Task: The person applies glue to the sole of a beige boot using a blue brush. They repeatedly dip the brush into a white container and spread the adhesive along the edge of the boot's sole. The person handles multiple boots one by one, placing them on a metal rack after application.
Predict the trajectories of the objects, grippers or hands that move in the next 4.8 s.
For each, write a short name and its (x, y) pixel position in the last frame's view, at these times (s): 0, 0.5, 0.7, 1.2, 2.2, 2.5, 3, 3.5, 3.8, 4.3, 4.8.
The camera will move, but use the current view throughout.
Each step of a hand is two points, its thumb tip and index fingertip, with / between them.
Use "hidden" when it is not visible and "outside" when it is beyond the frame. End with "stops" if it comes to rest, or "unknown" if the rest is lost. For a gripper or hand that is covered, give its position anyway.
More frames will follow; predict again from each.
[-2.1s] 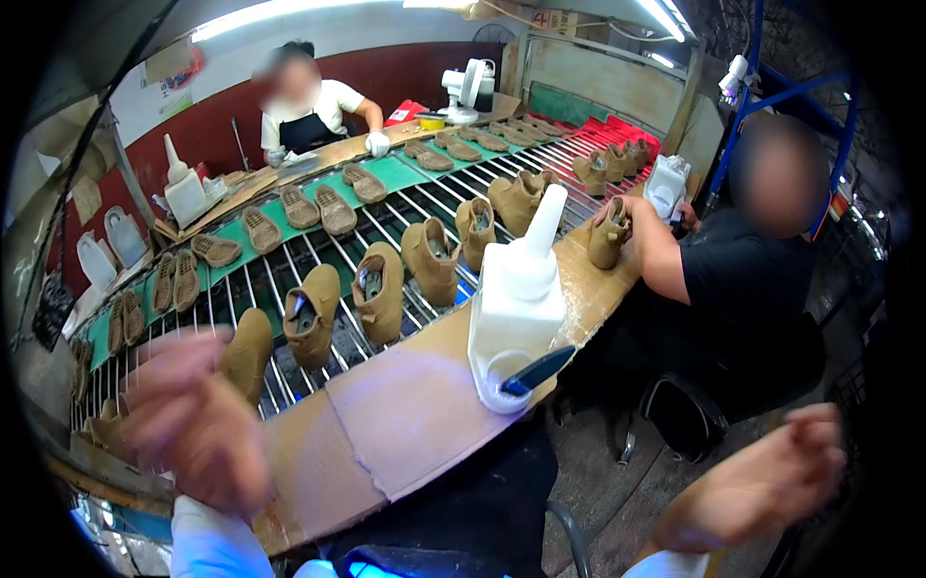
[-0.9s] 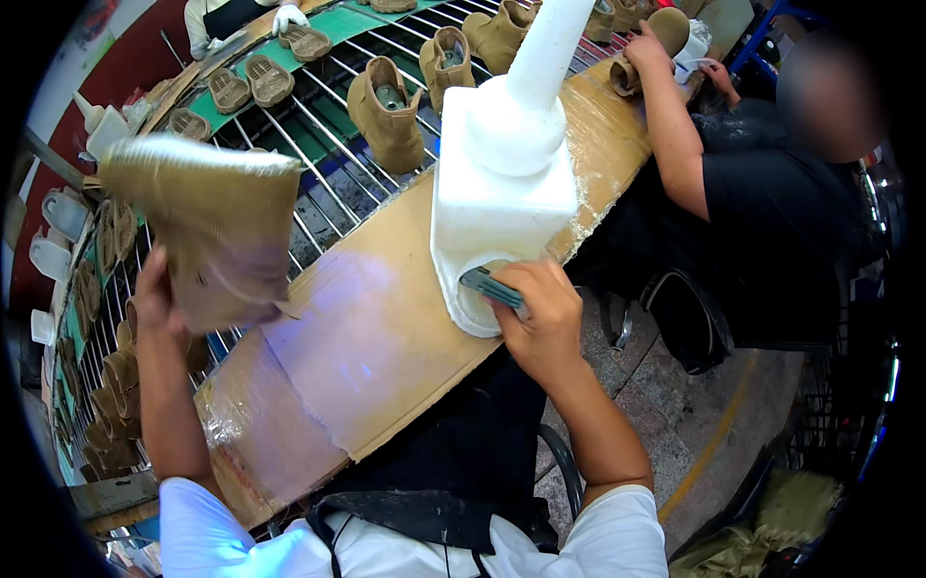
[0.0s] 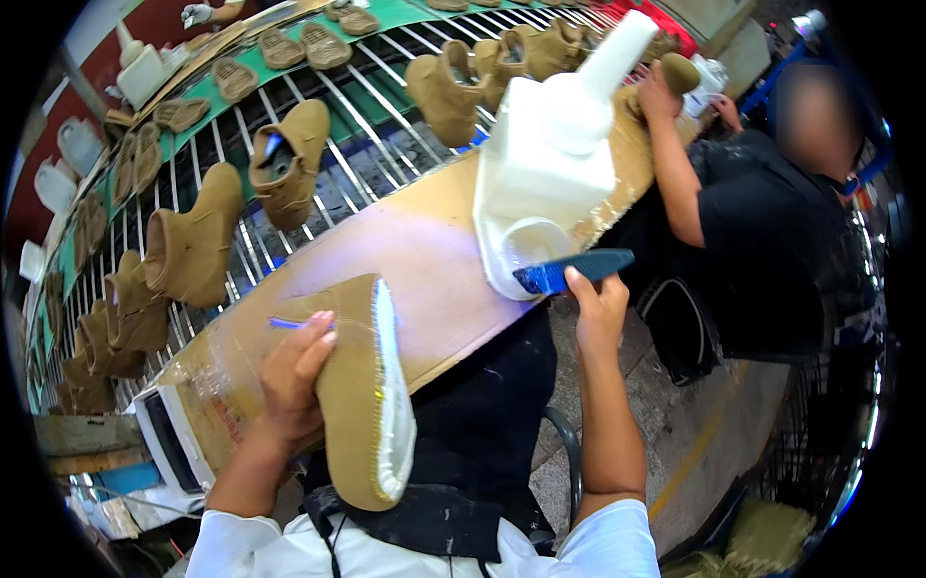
blue glue brush: (573, 270) (435, 268) (430, 283) (425, 338) (422, 344) (392, 433) (386, 458) (399, 494) (438, 425) (455, 457) (492, 410)
beige ankle boot: (354, 383) (345, 383) (344, 387) (340, 385) (333, 389) (335, 389) (338, 391) (349, 388) (344, 384) (362, 374) (383, 326)
left hand: (349, 370)/(334, 340) (356, 388)/(353, 366) (351, 387)/(358, 375) (345, 388)/(354, 378) (343, 384)/(351, 374) (342, 385)/(352, 370) (344, 384)/(357, 361) (340, 382)/(361, 336) (335, 370)/(353, 323) (328, 353)/(364, 301) (340, 333)/(355, 261)
right hand: (571, 271)/(573, 263) (429, 268)/(433, 260) (425, 286)/(429, 276) (430, 349)/(433, 330) (433, 358)/(439, 339) (449, 452)/(450, 421) (462, 472)/(464, 439) (488, 505)/(503, 465) (466, 430)/(478, 415) (514, 464)/(530, 423) (504, 414)/(539, 380)

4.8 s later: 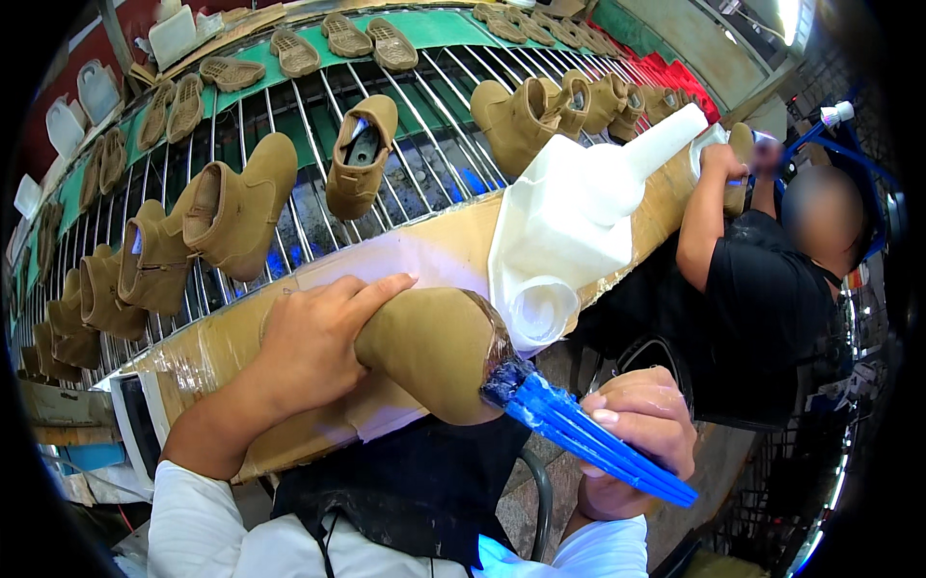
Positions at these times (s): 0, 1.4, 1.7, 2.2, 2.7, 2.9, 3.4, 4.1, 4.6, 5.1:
blue glue brush: (590, 433) (517, 329) (522, 388) (514, 450) (496, 478) (485, 488) (495, 483) (530, 355) (460, 410) (479, 503)
beige ankle boot: (431, 354) (379, 415) (378, 412) (373, 399) (363, 405) (358, 405) (347, 411) (329, 407) (327, 404) (312, 418)
left hand: (368, 352)/(401, 285) (357, 477)/(368, 362) (351, 475)/(361, 358) (353, 476)/(362, 346) (351, 471)/(361, 341) (344, 464)/(358, 340) (336, 454)/(355, 341) (306, 396)/(329, 344) (312, 395)/(334, 342) (283, 374)/(320, 347)
right hand: (562, 442)/(598, 414) (532, 328)/(530, 312) (527, 397)/(524, 373) (513, 472)/(516, 441) (488, 490)/(499, 464) (472, 497)/(487, 477) (467, 485)/(482, 462) (531, 362)/(535, 349) (459, 420)/(465, 400) (465, 512)/(483, 489)

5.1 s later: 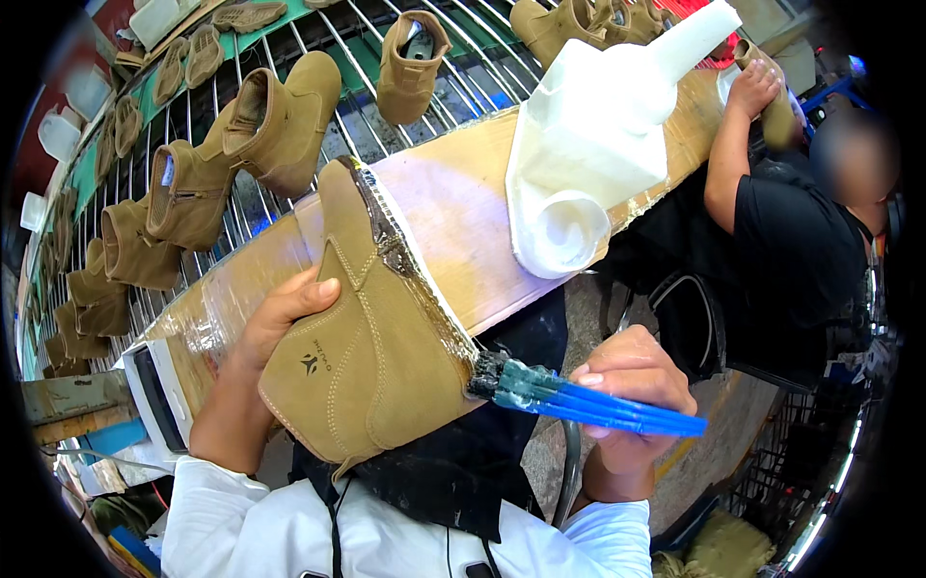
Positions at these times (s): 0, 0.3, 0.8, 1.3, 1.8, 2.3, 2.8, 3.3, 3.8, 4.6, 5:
blue glue brush: (586, 402) (583, 415) (590, 439) (548, 403) (470, 292) (512, 441) (682, 331) (682, 292) (692, 266) (568, 226) (571, 235)
beige ankle boot: (365, 335) (355, 350) (349, 375) (338, 391) (368, 388) (343, 336) outside (491, 37) stops
beige ankle boot: (281, 126) (281, 126) (281, 126) (281, 126) (281, 126) (281, 126) (281, 126) (281, 126) (295, 101) (154, 303) (295, 421)
left hand: (330, 282)/(368, 259) (318, 280)/(366, 270) (373, 330)/(406, 307) (430, 398)/(410, 376) (336, 362)/(398, 339) (311, 291)/(368, 277) outside (515, 31)/(494, 38) (286, 124)/(284, 120) (215, 307)/(189, 250) (312, 353)/(292, 303)
right hand: (570, 416)/(588, 383) (577, 424)/(592, 394) (583, 450)/(595, 423) (574, 406)/(555, 363) (469, 302)/(473, 276) (524, 455)/(528, 424) (696, 352)/(684, 334) (702, 308)/(693, 294) (709, 282)/(694, 266) (571, 244)/(586, 241) (563, 242)/(573, 228)

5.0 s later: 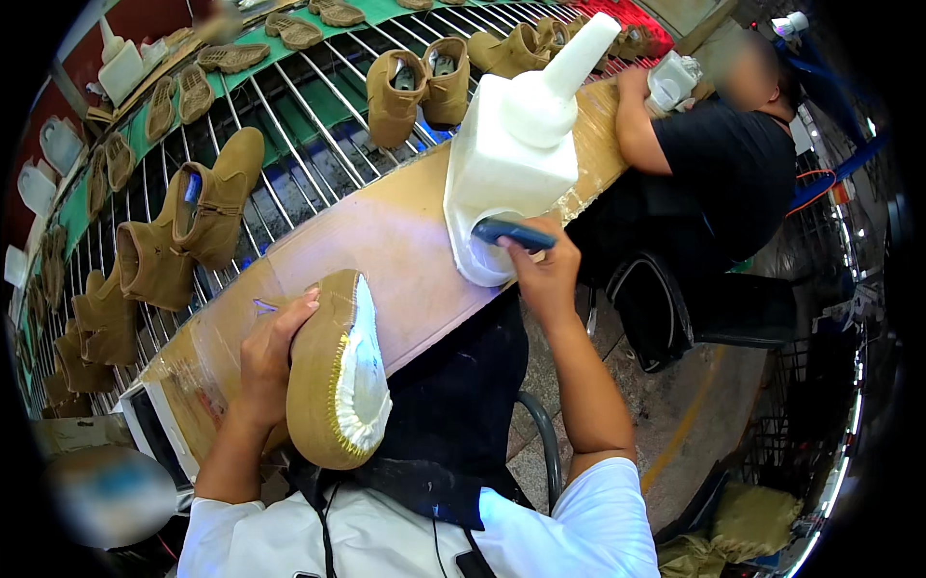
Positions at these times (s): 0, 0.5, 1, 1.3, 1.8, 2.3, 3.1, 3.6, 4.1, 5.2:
blue glue brush: (514, 234) (540, 253) (403, 279) (398, 292) (399, 311) (402, 353) (393, 355) (400, 380) (419, 426) (457, 448)
beige ankle boot: (336, 368) (333, 389) (322, 393) (320, 393) (312, 395) (305, 396) (298, 399) (299, 403) (306, 405) (328, 379)
left hand: (327, 348)/(311, 307) (329, 369)/(316, 330) (336, 387)/(325, 352) (336, 391)/(326, 359) (326, 389)/(322, 365) (318, 388)/(318, 366) (315, 390)/(315, 371) (314, 390)/(321, 362) (310, 386)/(324, 344) (315, 370)/(321, 303)
right hand: (508, 240)/(514, 229) (533, 250)/(536, 250) (408, 267)/(405, 270) (397, 287)/(398, 284) (397, 307)/(399, 300) (395, 353)/(399, 343) (387, 360)/(393, 347) (398, 392)/(407, 370) (412, 446)/(423, 411) (455, 484)/(470, 425)

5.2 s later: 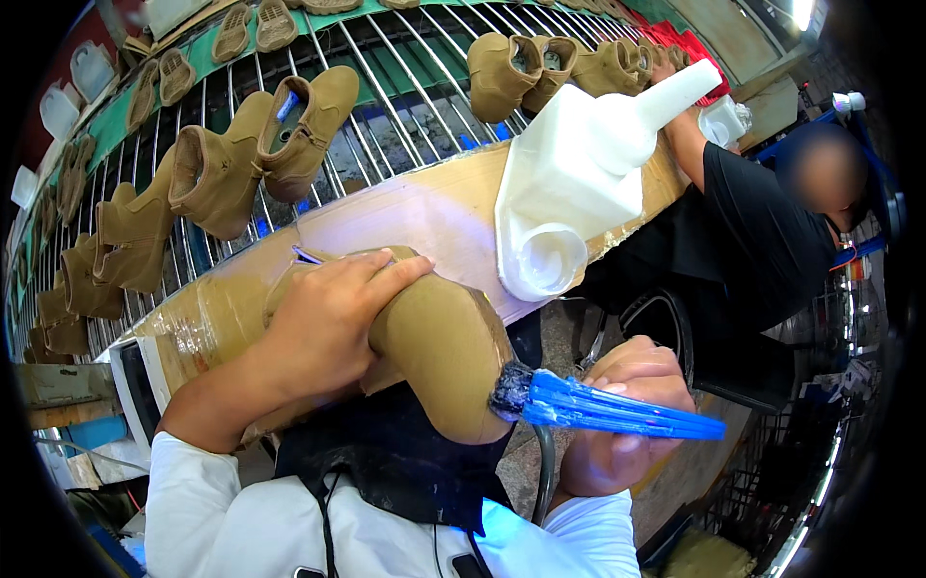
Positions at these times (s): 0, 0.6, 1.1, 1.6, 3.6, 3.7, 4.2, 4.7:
blue glue brush: (608, 407) (638, 327) (563, 289) (533, 255) (567, 357) (595, 309) (527, 344) (495, 435)
beige ankle boot: (431, 344) (433, 273) (337, 313) (384, 368) (356, 372) (346, 370) (336, 365) (331, 376)
left hand: (384, 338)/(420, 265) (384, 306)/(409, 216) (331, 363)/(325, 257) (372, 427)/(380, 311) (349, 395)/(361, 303) (333, 381)/(350, 305) (320, 352)/(341, 308) (311, 352)/(340, 316)
right hand: (613, 439)/(613, 388) (641, 350)/(645, 313) (567, 291)/(571, 277) (556, 252)/(538, 243) (557, 360)/(569, 339) (578, 313)/(587, 299) (538, 340)/(536, 339) (495, 449)/(493, 424)

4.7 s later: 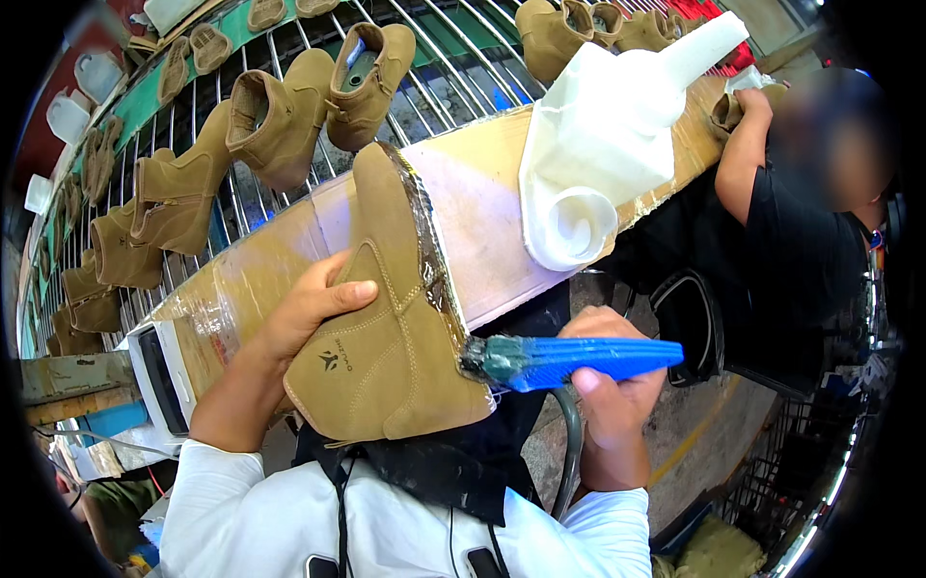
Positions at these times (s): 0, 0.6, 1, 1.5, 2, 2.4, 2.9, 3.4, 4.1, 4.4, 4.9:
blue glue brush: (572, 360) (583, 426) (591, 435) (582, 414) (553, 288) (475, 221) (692, 327) (696, 293) (664, 301) (662, 300) (587, 245)
beige ankle boot: (391, 318) (373, 332) (362, 347) (365, 357) (382, 341) (390, 339) (387, 38) (473, 59) (479, 33) stops
beige ankle boot: (368, 84) (368, 84) (368, 84) (368, 84) (368, 84) (368, 84) hidden hidden (398, 56) stops
left hand: (375, 285)/(396, 259) (336, 258)/(389, 264) (332, 284)/(395, 277) (457, 388)/(454, 287) (337, 289)/(394, 282) (341, 299)/(391, 286) (405, 3)/(405, 19) (489, 24)/(469, 19) (412, 79)/(376, 45) (352, 23)/(313, 34) (260, 111)/(265, 111)
right hand: (573, 374)/(568, 349) (574, 435)/(590, 409) (574, 449)/(600, 429) (589, 427)/(585, 390) (554, 318)/(568, 282) (474, 244)/(483, 232) (707, 342)/(696, 320) (707, 302)/(700, 283) (683, 321)/(675, 290) (684, 314)/(671, 288) (578, 252)/(593, 248)

